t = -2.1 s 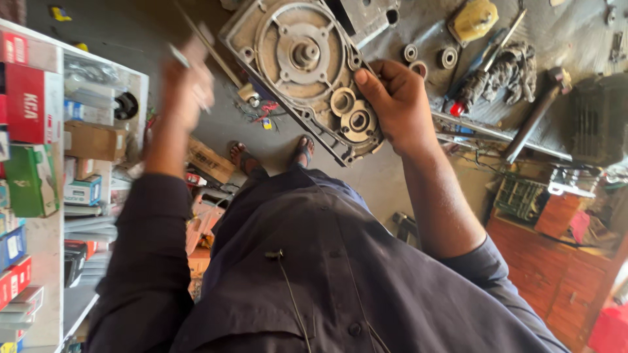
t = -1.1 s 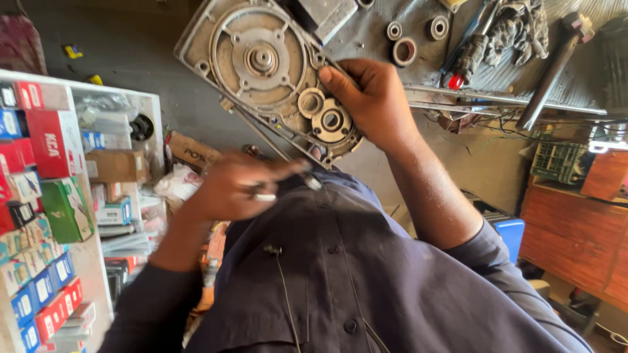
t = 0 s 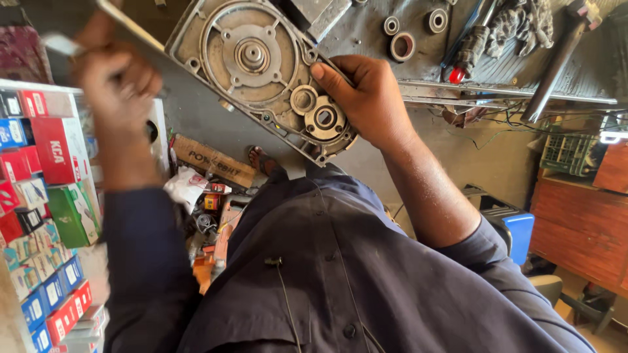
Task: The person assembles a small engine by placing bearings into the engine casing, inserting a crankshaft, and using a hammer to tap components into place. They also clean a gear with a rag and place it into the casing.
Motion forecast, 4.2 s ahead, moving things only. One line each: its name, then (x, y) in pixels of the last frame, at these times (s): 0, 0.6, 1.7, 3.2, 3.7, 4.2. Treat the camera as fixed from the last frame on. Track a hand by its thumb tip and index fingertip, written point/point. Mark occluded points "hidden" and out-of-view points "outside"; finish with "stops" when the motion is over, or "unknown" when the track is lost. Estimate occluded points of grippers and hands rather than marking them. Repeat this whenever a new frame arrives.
grey metal engine casing: (261, 76) (260, 74) (267, 68) (233, 83) stops
steel vise handle bar: (132, 27) hidden (229, 101) hidden hidden hidden
short steel rod: (67, 46) (172, 89) hidden hidden hidden hidden
left hand: (132, 67)/(128, 23) (187, 76)/(184, 73) (236, 105)/(229, 104) unknown
right hand: (316, 70)/(317, 82) (314, 68)/(315, 78) (318, 58)/(323, 75) (325, 304)/(291, 294) (355, 287)/(340, 278) (419, 222)/(396, 215)

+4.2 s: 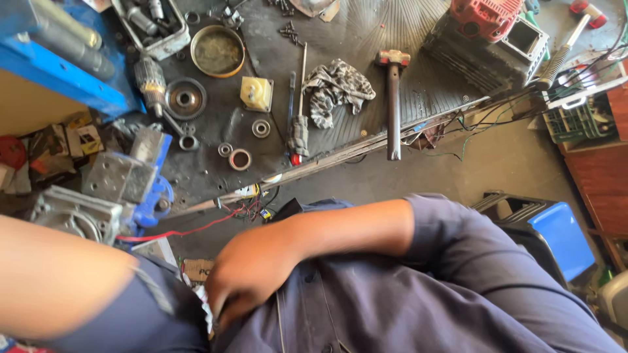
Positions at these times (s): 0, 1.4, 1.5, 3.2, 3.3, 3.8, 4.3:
short steel rod: hidden (367, 69) (368, 67) (354, 78) stops
round steel gear: (184, 98) (184, 98) (184, 98) (184, 98) (193, 96) (271, 150) (279, 116)
left hand: (5, 213)/outside (370, 93)/(367, 75) (369, 93)/(366, 76) (226, 232)/(224, 220) (225, 231)/(223, 218) (279, 182)/(279, 175) (289, 147)/(279, 117)
right hand: (234, 326)/(224, 322) (471, 42)/outside (471, 42)/outside (210, 119)/(184, 70) (213, 119)/(184, 56) (284, 175)/(272, 107) (296, 147)/(296, 79)

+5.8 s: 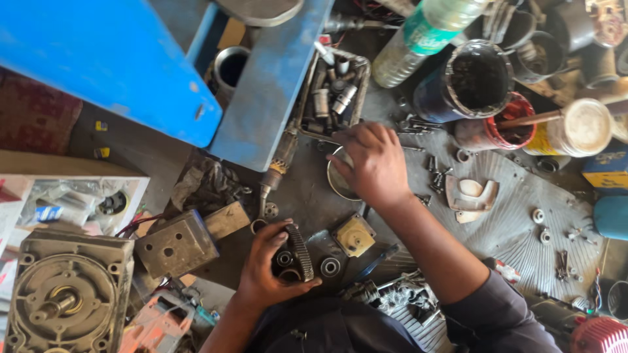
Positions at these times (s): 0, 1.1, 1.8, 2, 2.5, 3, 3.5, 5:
rectangular tray of sockets: (334, 95) (334, 95) (347, 106) stops
right hand: (333, 158)/(336, 138) (355, 153)/(366, 149) (335, 164)/(343, 160) (335, 173)/(341, 170) (339, 153)/(357, 105) (356, 133)/(354, 103) (342, 134)/(331, 109) (352, 126)/(351, 110)

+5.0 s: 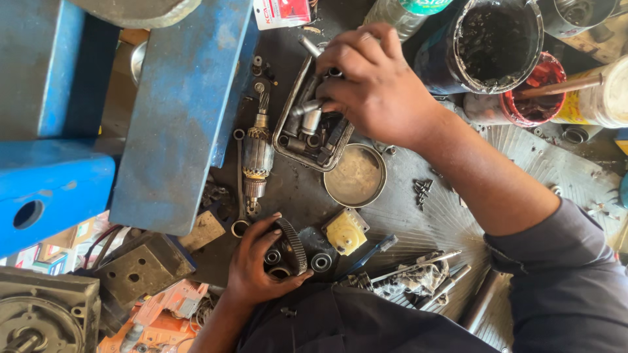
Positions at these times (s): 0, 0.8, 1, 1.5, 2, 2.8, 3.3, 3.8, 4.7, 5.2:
thin dark metal tool: hidden hidden hidden hidden hidden hidden hidden hidden (340, 86) (371, 80)
right hand: (335, 114)/(331, 96) (341, 132)/(328, 114) (316, 162)/(322, 95) (323, 208)/(314, 170) (325, 161)/(338, 89) (320, 168)/(340, 105) (334, 168)/(348, 110) (352, 138)/(356, 101) (345, 96)/(360, 84) (374, 88)/(393, 57)

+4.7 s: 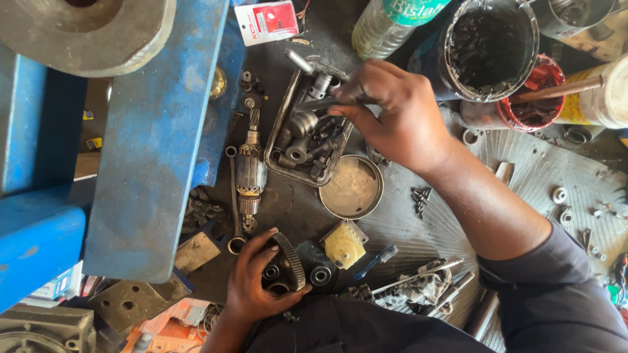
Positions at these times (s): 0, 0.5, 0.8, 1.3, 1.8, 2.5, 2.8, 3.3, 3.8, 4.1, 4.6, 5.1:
round steel gear: (286, 263) (286, 263) (287, 261) (286, 262) (288, 261) (287, 260) (287, 260) (286, 262) (287, 262) (288, 263) (286, 267) (289, 314)
red and white small package: (267, 22) (267, 22) (267, 22) (267, 22) (267, 22) (270, 20) (331, 25) (463, 119) (443, 155) stops
rectangular tray of sockets: (309, 125) (309, 125) (309, 125) (309, 125) (321, 137) (308, 143) stops
thin dark metal tool: (329, 102) (360, 95) (374, 110) hidden hidden hidden hidden hidden hidden hidden hidden hidden
left hand: (307, 287)/(272, 249) (307, 285)/(273, 249) (307, 286)/(273, 247) (308, 284)/(274, 247) (309, 285)/(275, 245) (309, 285)/(275, 244) (309, 284)/(276, 246) (307, 284)/(275, 245) (308, 285)/(275, 245) (307, 285)/(275, 246) (309, 278)/(279, 253) (305, 329)/(262, 324)
right hand: (335, 112)/(349, 100) (364, 102)/(382, 71) (344, 124)/(374, 74) (284, 174)/(284, 117) (291, 186)/(292, 137) (267, 79)/(270, 39) (326, 60)/(357, 2) (421, 137)/(470, 98) (341, 203)/(369, 144) (338, 196)/(366, 137) (303, 161)/(333, 97) (315, 321)/(306, 285)

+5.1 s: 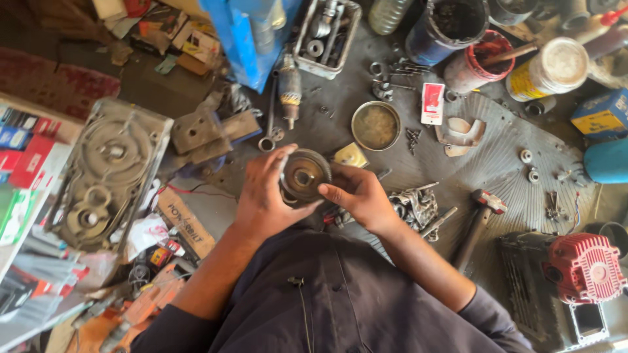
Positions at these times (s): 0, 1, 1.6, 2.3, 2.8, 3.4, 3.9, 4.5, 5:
round steel gear: (304, 176) (148, 217) (283, 275) (429, 292) (429, 279) (427, 280) (405, 270) (373, 268) (289, 266)
patterned dirty rag: (414, 208) (414, 208) (414, 208) (414, 208) (420, 212) (367, 208) (383, 267) (347, 270) (278, 276)
left hand: (313, 200)/(289, 149) (91, 212)/(120, 190) (245, 251)/(235, 242) (452, 193)/(437, 190) (432, 199)/(429, 199) (387, 208)/(409, 205) (386, 275)/(395, 258) (357, 274)/(364, 261) (287, 281)/(287, 261)
right hand: (323, 188)/(318, 170) (202, 202)/(198, 224) (292, 293)/(294, 282) (442, 313)/(436, 299) (442, 295)/(435, 289) (443, 297)/(436, 285) (414, 290)/(411, 275) (412, 248)/(407, 245) unknown

